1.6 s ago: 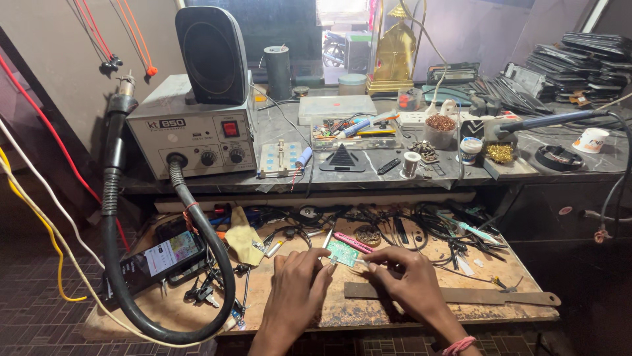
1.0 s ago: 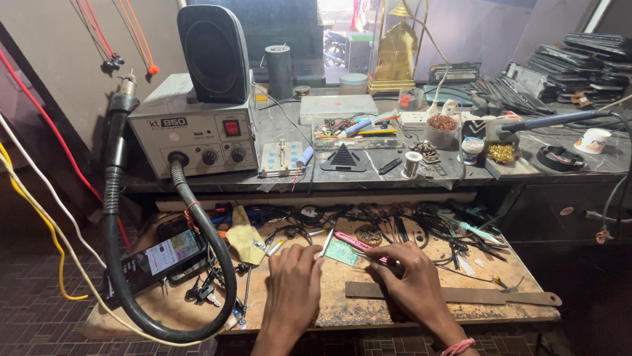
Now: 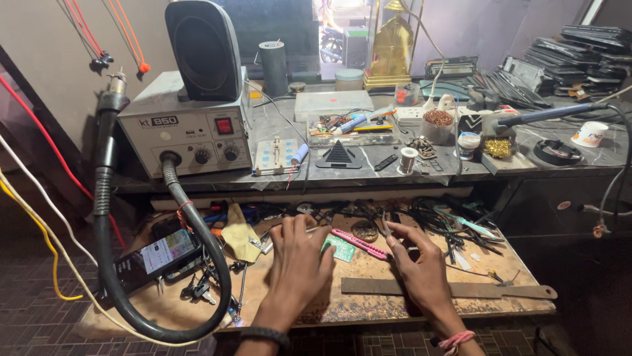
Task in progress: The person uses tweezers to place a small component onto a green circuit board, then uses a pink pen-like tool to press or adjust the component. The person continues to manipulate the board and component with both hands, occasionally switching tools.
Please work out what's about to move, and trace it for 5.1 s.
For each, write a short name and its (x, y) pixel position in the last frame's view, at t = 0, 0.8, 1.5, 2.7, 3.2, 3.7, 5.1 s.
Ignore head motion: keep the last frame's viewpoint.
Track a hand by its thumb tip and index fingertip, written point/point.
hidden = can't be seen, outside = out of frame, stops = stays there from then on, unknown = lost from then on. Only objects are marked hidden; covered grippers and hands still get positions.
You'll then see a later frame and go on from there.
larger green circuit board: (342, 249) (346, 261) (341, 262) stops
metal tweezers: (386, 229) (371, 257) (372, 265) stops
left hand: (332, 249)/(325, 230) (327, 275)/(330, 269) (335, 273)/(331, 262) (334, 274)/(339, 267) stops
right hand: (390, 241)/(387, 224) (368, 261)/(366, 249) (370, 264)/(372, 259) (368, 267)/(369, 263) stops

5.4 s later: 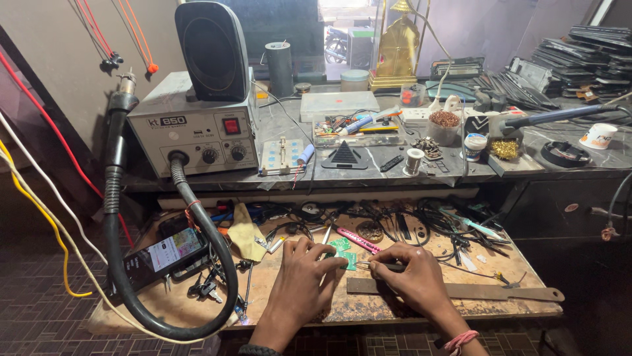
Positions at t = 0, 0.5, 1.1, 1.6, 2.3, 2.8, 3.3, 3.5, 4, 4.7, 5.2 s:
metal tweezers: (374, 265) (374, 265) (374, 265) (376, 266) (377, 265) (376, 266) (375, 266) (375, 266) (375, 268) (367, 263) (350, 246)
left hand: (341, 271)/(344, 266) (342, 270)/(344, 266) (341, 271)/(344, 267) (342, 271)/(345, 266) (342, 273)/(346, 266) (342, 273)/(345, 266) (340, 272)/(343, 267) (340, 272)/(343, 268) (340, 273)/(344, 267) (345, 273)/(345, 253) (326, 262)/(325, 248)
right hand: (373, 265)/(376, 262) (374, 266)/(374, 263) (372, 265)/(374, 262) (373, 265)/(375, 261) (375, 266)/(376, 261) (374, 266)/(375, 260) (376, 265)/(376, 259) (374, 267)/(374, 260) (375, 267)/(376, 262) (374, 269)/(368, 254) (372, 263)/(372, 235)

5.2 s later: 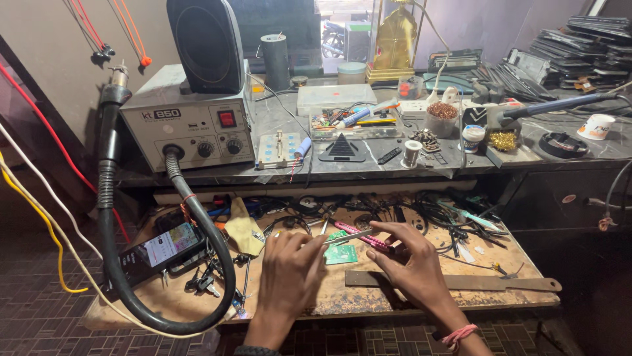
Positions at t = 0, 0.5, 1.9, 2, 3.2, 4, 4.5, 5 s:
metal tweezers: (349, 237) (284, 258) (278, 253) stops
pink pen-like cutter: (361, 235) (364, 236) (390, 232) (392, 232) (406, 256) (410, 252) stops
left hand: (325, 254)/(323, 240) (273, 277)/(270, 274) (372, 318)/(371, 317) (372, 317)/(371, 317) (342, 272)/(352, 259) stops
right hand: (370, 254)/(370, 226) (374, 252)/(381, 239) (412, 222)/(399, 222) (409, 225)/(401, 225) (375, 251)/(382, 248) (374, 251)/(378, 251) stops

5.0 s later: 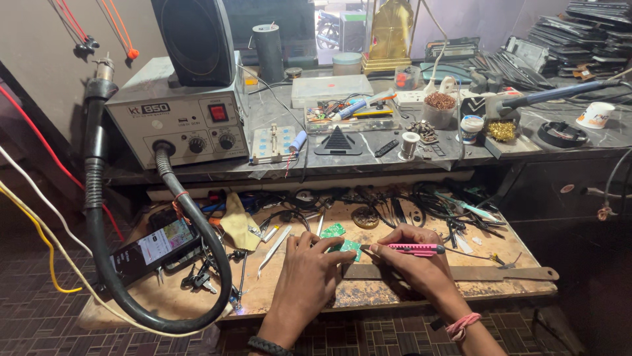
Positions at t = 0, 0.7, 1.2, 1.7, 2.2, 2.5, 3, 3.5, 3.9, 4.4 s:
pink pen-like cutter: (410, 249) (415, 249) (413, 254) (415, 249) (407, 246) (403, 240) stops
left hand: (337, 266)/(352, 258) (343, 260)/(340, 228) (340, 254)/(334, 238) (335, 260)/(330, 244) (343, 260)/(345, 246) (343, 265)/(349, 250) (344, 262)/(344, 256) stops
right hand: (375, 246)/(379, 248) (382, 241)/(377, 235) (376, 248)/(378, 247) (377, 244)/(377, 239) (373, 246)/(372, 245) (365, 248)/(366, 245) (364, 252)/(366, 250) (364, 250)/(363, 248) stops

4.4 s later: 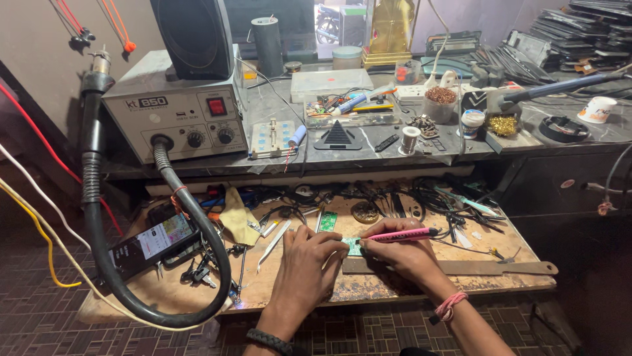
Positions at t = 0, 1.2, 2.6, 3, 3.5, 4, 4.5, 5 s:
larger green circuit board: (351, 246) (351, 246) (351, 246) (351, 246) (352, 246) (354, 235) (356, 225) (357, 230)
pink pen-like cutter: (400, 235) (402, 237) (401, 236) (401, 235) (402, 233) (417, 232) (432, 227) (420, 229)
left hand: (344, 255)/(345, 252) (346, 255)/(346, 251) (344, 255)/(345, 251) (345, 256)/(345, 252) (346, 253)/(344, 235) (351, 234)/(346, 226) (350, 215)/(358, 222) (352, 220)/(360, 225)
right hand: (364, 244)/(363, 240) (364, 245)/(364, 241) (364, 243)/(363, 239) (365, 242)/(363, 239) (364, 236)/(364, 232) (377, 230)/(375, 224) (393, 222)/(388, 218) (378, 228)/(374, 225)

